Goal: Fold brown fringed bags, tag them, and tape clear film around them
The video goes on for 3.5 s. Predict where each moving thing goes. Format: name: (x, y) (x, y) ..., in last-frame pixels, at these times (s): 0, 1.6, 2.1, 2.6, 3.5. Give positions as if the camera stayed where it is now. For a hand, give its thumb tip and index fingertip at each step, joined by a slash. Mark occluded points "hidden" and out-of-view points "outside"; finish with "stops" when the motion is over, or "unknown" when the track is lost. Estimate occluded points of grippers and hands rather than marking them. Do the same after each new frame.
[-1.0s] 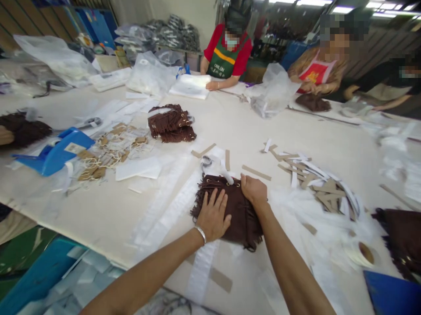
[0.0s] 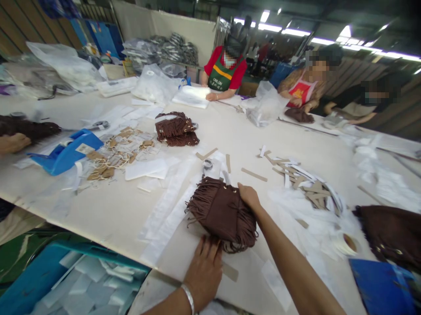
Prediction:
brown fringed bag: (222, 213) (213, 199) (220, 186) (223, 194) (222, 209)
left hand: (219, 265)/(224, 244) (222, 217)/(226, 208) (211, 192)/(215, 182) (217, 194)/(218, 189) (210, 196)/(218, 189)
right hand: (239, 182)/(239, 192) (236, 180)/(235, 174) (236, 182)/(233, 179) (228, 185)/(226, 180) (221, 184)/(223, 190)

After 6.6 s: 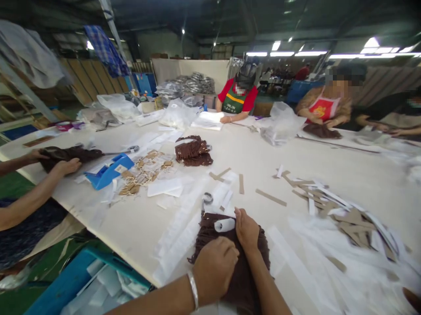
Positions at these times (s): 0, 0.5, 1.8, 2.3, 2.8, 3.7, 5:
brown fringed bag: (232, 258) (224, 249) hidden hidden hidden (226, 233) (226, 233)
brown paper hang tag with string: hidden hidden hidden hidden (175, 145) (243, 171) (240, 178)
left hand: (232, 259)/(238, 256) (224, 264)/(231, 242) (173, 166)/(175, 166) (173, 160)/(171, 158) (179, 140)/(173, 143) (236, 171)/(235, 177) (236, 172)/(233, 174)

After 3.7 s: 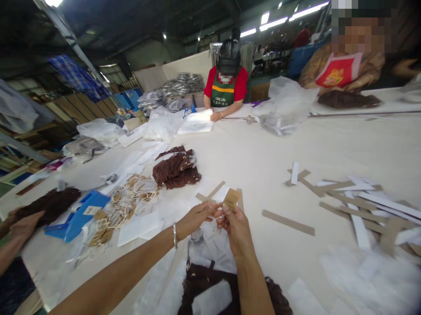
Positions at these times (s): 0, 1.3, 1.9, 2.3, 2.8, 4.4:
brown paper hang tag with string: (231, 199) (227, 212) (216, 228) (222, 249) (199, 239) hidden
left hand: (217, 204)/(221, 208) (217, 204)/(217, 203) (224, 206)/(223, 205) (219, 210)/(216, 209) (181, 260)/(193, 256) (192, 249)/(183, 254)
right hand: (226, 205)/(223, 205) (238, 206)/(236, 200) (224, 211)/(227, 197) (217, 217)/(217, 221) (200, 226)/(199, 230) (196, 245)/(186, 244)

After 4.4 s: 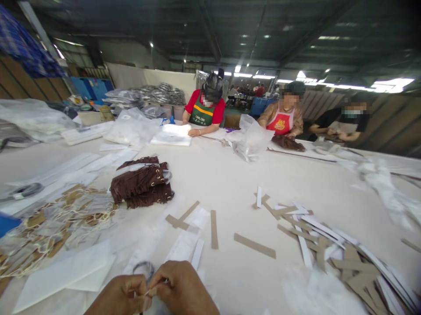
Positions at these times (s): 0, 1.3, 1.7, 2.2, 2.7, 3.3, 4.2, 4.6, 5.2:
left hand: (154, 299)/(139, 308) outside/(138, 306) outside/(141, 313) outside outside outside outside (125, 301)/outside (139, 314)/outside
right hand: (162, 293)/(148, 293) (154, 297)/(148, 304) (158, 301)/(148, 312) (159, 302)/(149, 314) (156, 305)/outside (150, 312)/outside (146, 299)/(139, 308) outside (144, 302)/(141, 312)

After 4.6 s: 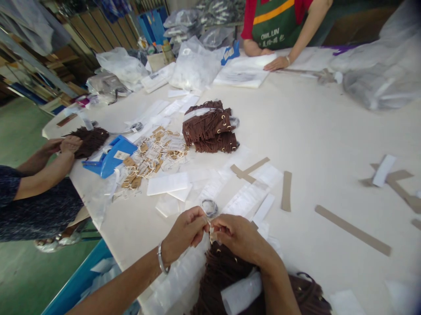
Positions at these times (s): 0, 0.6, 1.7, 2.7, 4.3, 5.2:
brown paper hang tag with string: hidden hidden hidden (217, 228) (213, 237) (186, 226)
left hand: (208, 219)/(207, 227) (218, 231)/(215, 233) (211, 241)/(214, 247) (218, 250)/(216, 233) (215, 233)/(218, 232) unknown
right hand: (221, 234)/(213, 232) (221, 225)/(218, 230) (220, 229)/(216, 232) (230, 224)/(222, 219) (223, 237)/(209, 234) (221, 236)/(208, 235)

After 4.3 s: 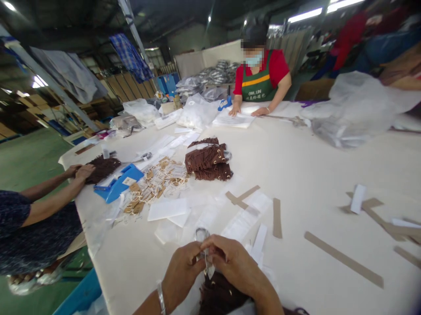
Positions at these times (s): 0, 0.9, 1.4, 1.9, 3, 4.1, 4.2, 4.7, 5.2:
brown fringed bag: (224, 298) (225, 305) (225, 308) outside outside outside outside (243, 314) outside
brown paper hang tag with string: (209, 262) (183, 251) (170, 246) (186, 269) stops
coiled strap in clear plastic: (202, 234) (202, 234) (202, 234) (202, 234) (224, 244) (231, 238) (231, 237) (229, 236) (237, 250)
right hand: (216, 258)/(204, 254) (216, 260)/(204, 260) (220, 271)/(210, 274) (224, 240)/(220, 241) (217, 248)/(216, 231) (227, 231)/(230, 234) (228, 230)/(232, 234) (233, 233)/(233, 233) (243, 249)/(241, 248)

